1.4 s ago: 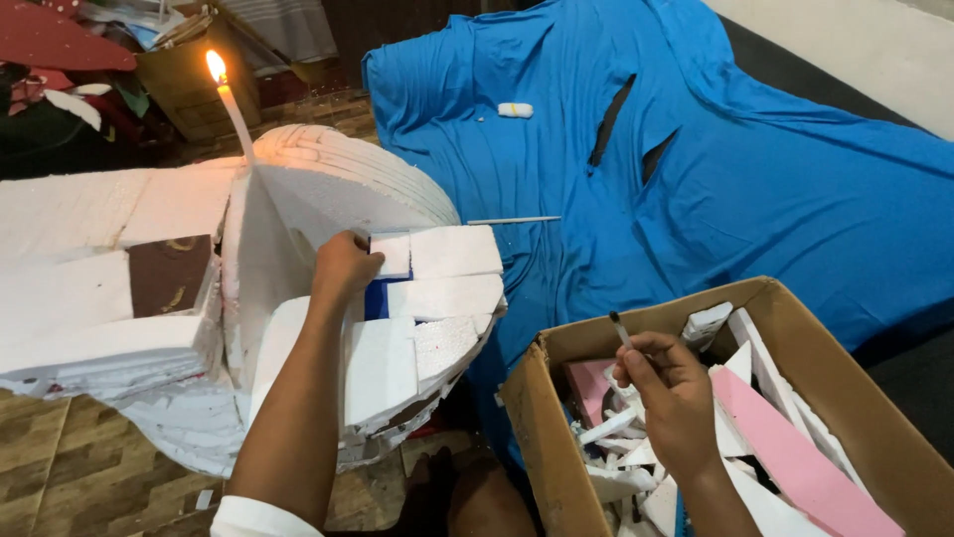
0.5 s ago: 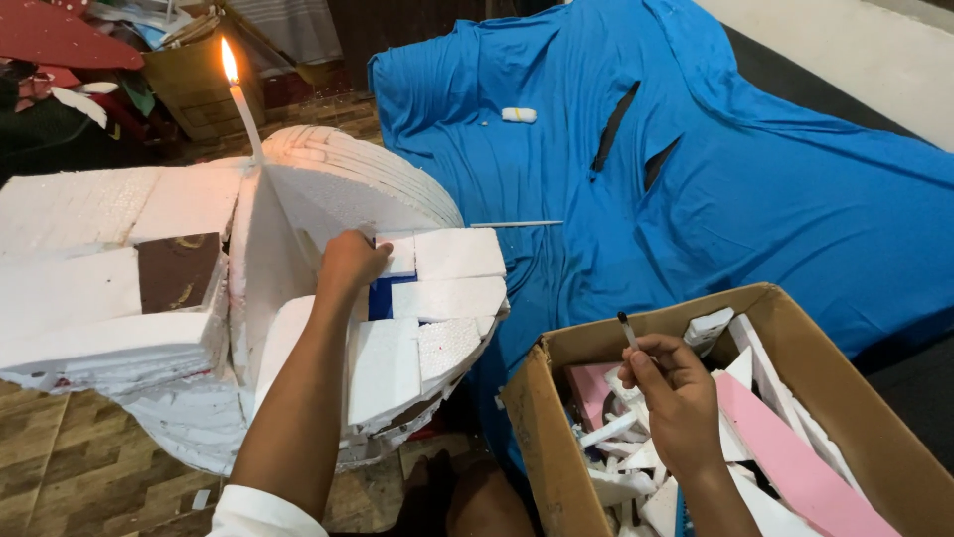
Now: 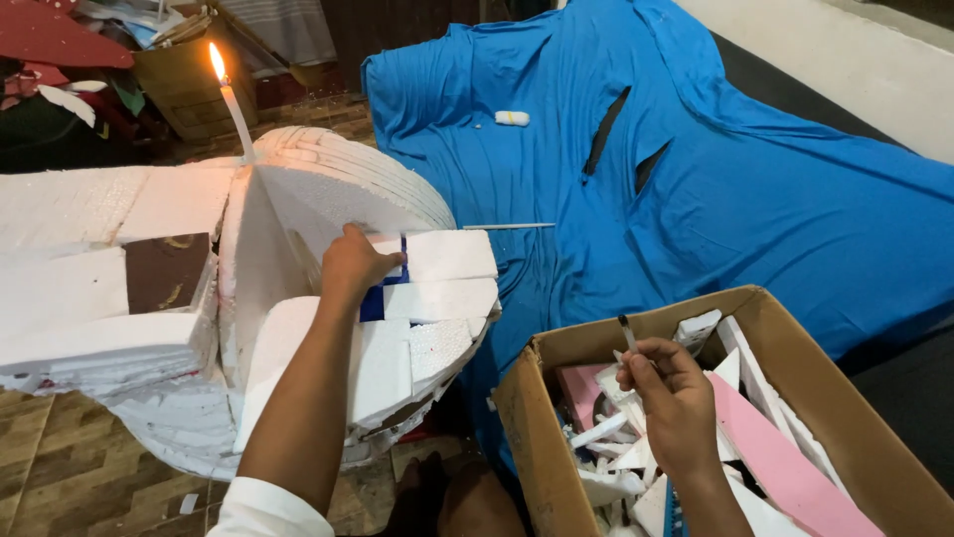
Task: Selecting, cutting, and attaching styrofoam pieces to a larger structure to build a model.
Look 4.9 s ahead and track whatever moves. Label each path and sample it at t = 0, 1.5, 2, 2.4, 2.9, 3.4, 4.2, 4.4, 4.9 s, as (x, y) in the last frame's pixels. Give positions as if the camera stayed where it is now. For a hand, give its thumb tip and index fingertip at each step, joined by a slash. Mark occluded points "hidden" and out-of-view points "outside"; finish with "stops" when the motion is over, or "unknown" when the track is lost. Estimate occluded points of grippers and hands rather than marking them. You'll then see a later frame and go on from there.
small white styrofoam block: (383, 251) (462, 479) (462, 481) (462, 480) (464, 486) (456, 461) (456, 464) (446, 465) (440, 463)
translucent glue stick: (629, 337) (543, 481) (538, 471) (538, 472) (533, 464) (540, 513) (515, 510) outside outside
left hand: (401, 260)/(358, 240) (427, 519)/(464, 415) (428, 524)/(468, 420) (428, 519)/(465, 419) (429, 526)/(467, 422) (430, 501)/(455, 431) (428, 502)/(457, 435) (419, 501)/(451, 437) (416, 500)/(444, 434)
right hand: (638, 362)/(635, 349) (547, 492)/(551, 461) (542, 478)/(546, 456) (546, 469)/(552, 453) (534, 479)/(542, 449) (535, 519)/(545, 495) (513, 524)/(515, 498) outside/(511, 530) outside/(520, 534)

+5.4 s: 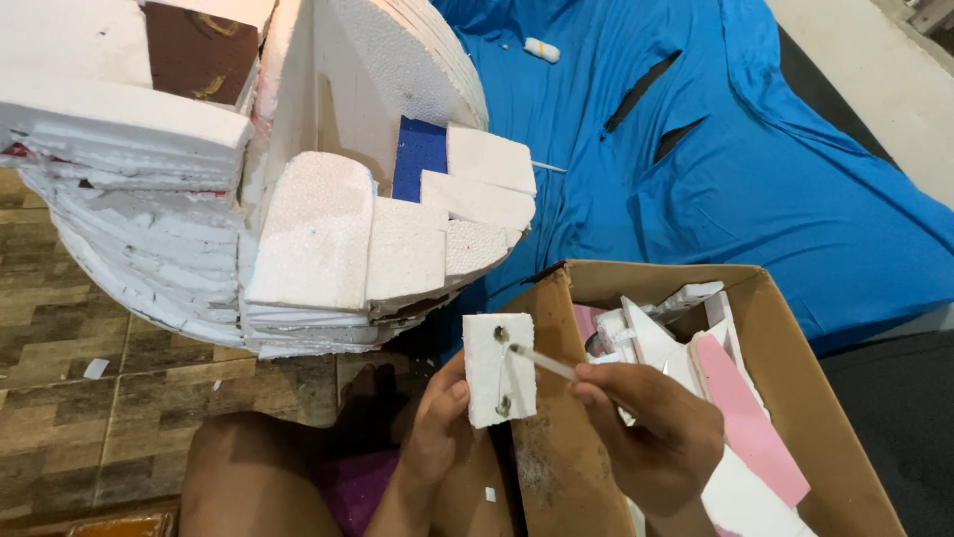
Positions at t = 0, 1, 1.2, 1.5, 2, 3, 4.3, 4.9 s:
small white styrofoam block: (499, 368) (502, 370) (497, 367) (486, 363) (500, 376) (432, 102) (436, 125) (434, 128)
translucent glue stick: (569, 373) (580, 371) (545, 401) (549, 401) (568, 357) (636, 281) (617, 285) (617, 289)
left hand: (466, 389)/(502, 345) (470, 396)/(501, 344) (464, 390)/(499, 343) (456, 389)/(490, 338) (471, 404)/(501, 345) (451, 122)/(412, 101) (431, 137)/(418, 122) (432, 141)/(418, 121)
right hand: (576, 394)/(586, 374) (587, 376)/(596, 364) (553, 427)/(555, 403) (558, 416)/(560, 398) (573, 364)/(584, 347) (651, 287)/(644, 281) (632, 293)/(623, 284) (630, 292)/(619, 285)

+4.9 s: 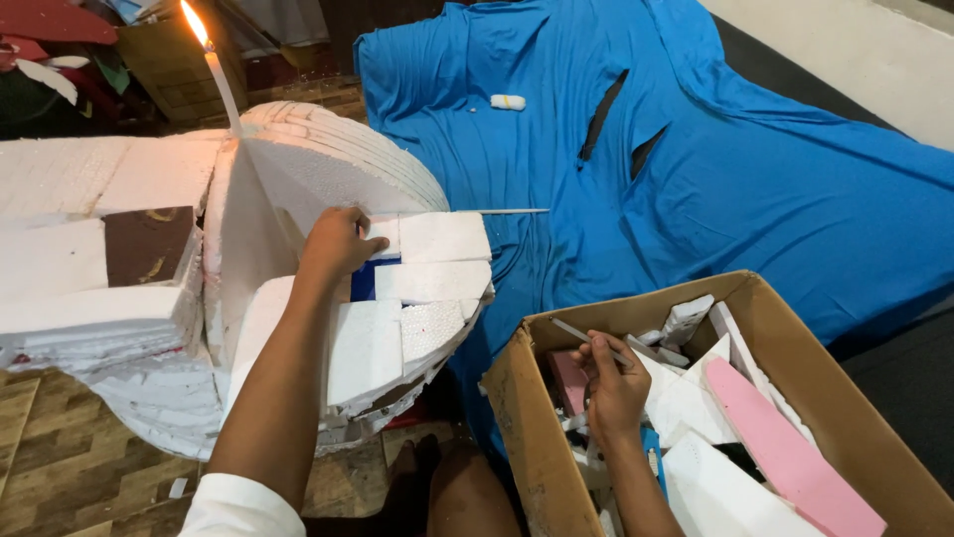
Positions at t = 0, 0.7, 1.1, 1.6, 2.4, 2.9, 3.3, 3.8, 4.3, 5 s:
translucent glue stick: (589, 340) (589, 342) (587, 340) (585, 342) (586, 340) (587, 343) (587, 341) (587, 338) (657, 327) (326, 365)
left hand: (382, 246)/(366, 233) (377, 223)/(357, 240) (380, 227)/(356, 237) (382, 227)/(358, 241) (378, 230)/(357, 240) (370, 219)/(356, 232) (368, 221)/(356, 237) (368, 248)/(352, 232) (430, 332)/(418, 319) (323, 363)/(321, 364)
right hand: (601, 341)/(592, 334) (602, 344)/(593, 336) (599, 342)/(591, 335) (598, 344)/(588, 336) (600, 343)/(591, 336) (600, 345)/(592, 337) (602, 345)/(592, 337) (600, 341)/(591, 334) (701, 339)/(678, 321) (494, 467)/(491, 415)

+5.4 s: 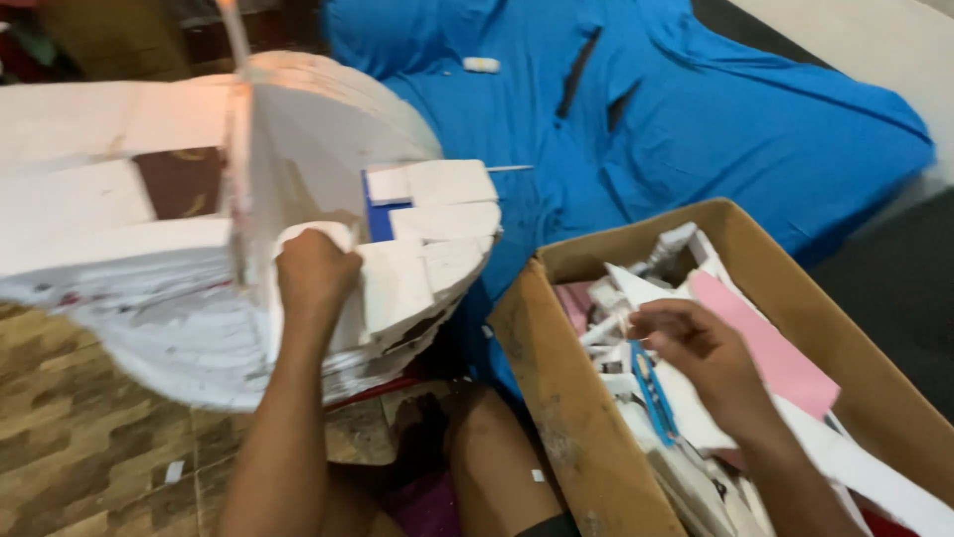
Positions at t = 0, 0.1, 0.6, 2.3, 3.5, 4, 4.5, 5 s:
right hand: (651, 347)/(641, 317) (714, 344)/(702, 321) (748, 361)/(742, 348) (914, 426)/(915, 419) outside outside outside outside

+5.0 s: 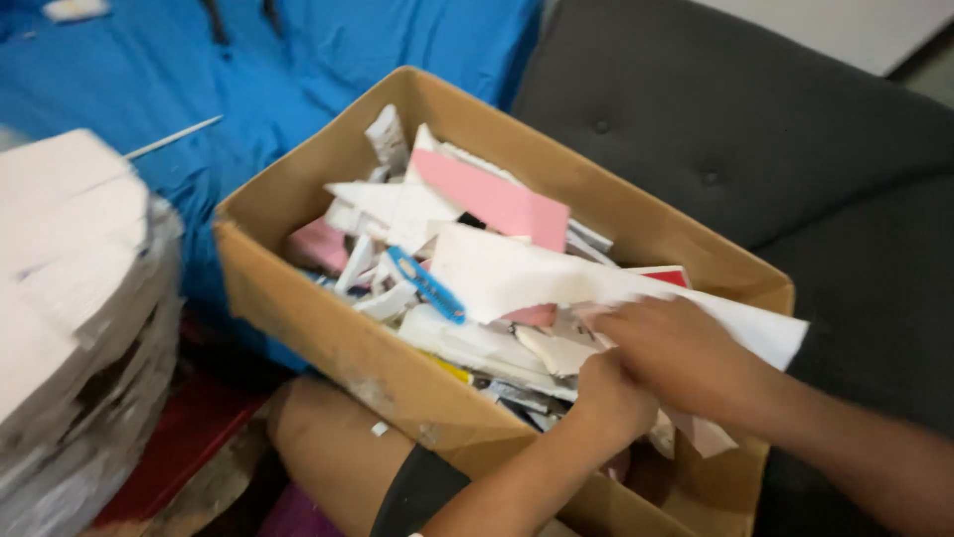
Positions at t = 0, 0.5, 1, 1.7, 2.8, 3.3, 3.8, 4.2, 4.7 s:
blue utility knife: (426, 285) (411, 256) (710, 295) (789, 379) (777, 422) (781, 423) (777, 419) (795, 401) (843, 402)
long pale pink foam strip: (678, 406) (699, 414) (720, 423) (686, 396) (666, 392) (670, 391) (667, 391) (665, 390) (654, 389)
left hand: (655, 378)/(656, 362) (673, 398)/(648, 380) (681, 416)/(650, 357) (698, 445)/(699, 432) (721, 476)/(719, 476) (726, 476)/(726, 472) (729, 479)/(729, 470) (727, 475)/(723, 466) (718, 482)/(715, 469)
right hand: (623, 350)/(601, 341) (434, 276)/(445, 261) (746, 323)/(696, 279) (827, 392)/(759, 377) (824, 418)/(750, 411) (828, 413)/(755, 413) (824, 411)/(750, 412) (845, 399)/(766, 397) (880, 408)/(802, 398)

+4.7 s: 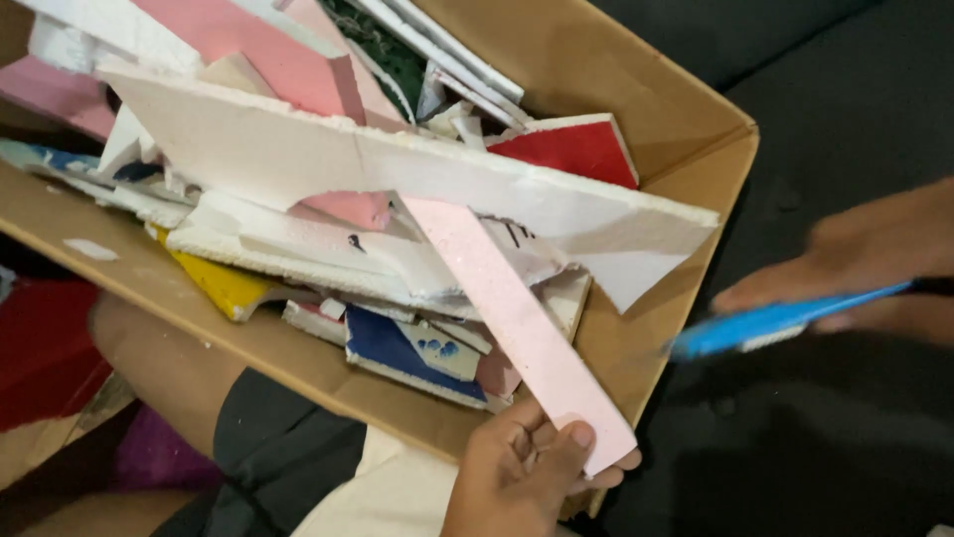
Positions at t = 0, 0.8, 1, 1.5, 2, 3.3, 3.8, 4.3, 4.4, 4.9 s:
blue utility knife: (768, 322) (664, 338) (670, 338) (686, 327) (781, 289) (526, 255) (560, 219) outside outside outside
long pale pink foam strip: (517, 325) (514, 326) (512, 326) (513, 323) (510, 326) (500, 280) (493, 285) hidden hidden hidden
small pink foam rectangle: hidden hidden hidden hidden hidden (548, 446) (86, 341) outside outside outside
left hand: (582, 440)/(591, 414) (587, 437)/(596, 412) (588, 437)/(597, 414) (584, 434)/(591, 412) (575, 433)/(581, 411) (537, 480)/(552, 425) (79, 382)/(103, 347) outside outside outside
right hand: (816, 326)/(720, 316) (736, 321)/(650, 331) (742, 326)/(658, 328) (750, 319)/(654, 324) (816, 285)/(724, 260) (552, 316)/(586, 311) (574, 258)/(562, 256) outside outside outside

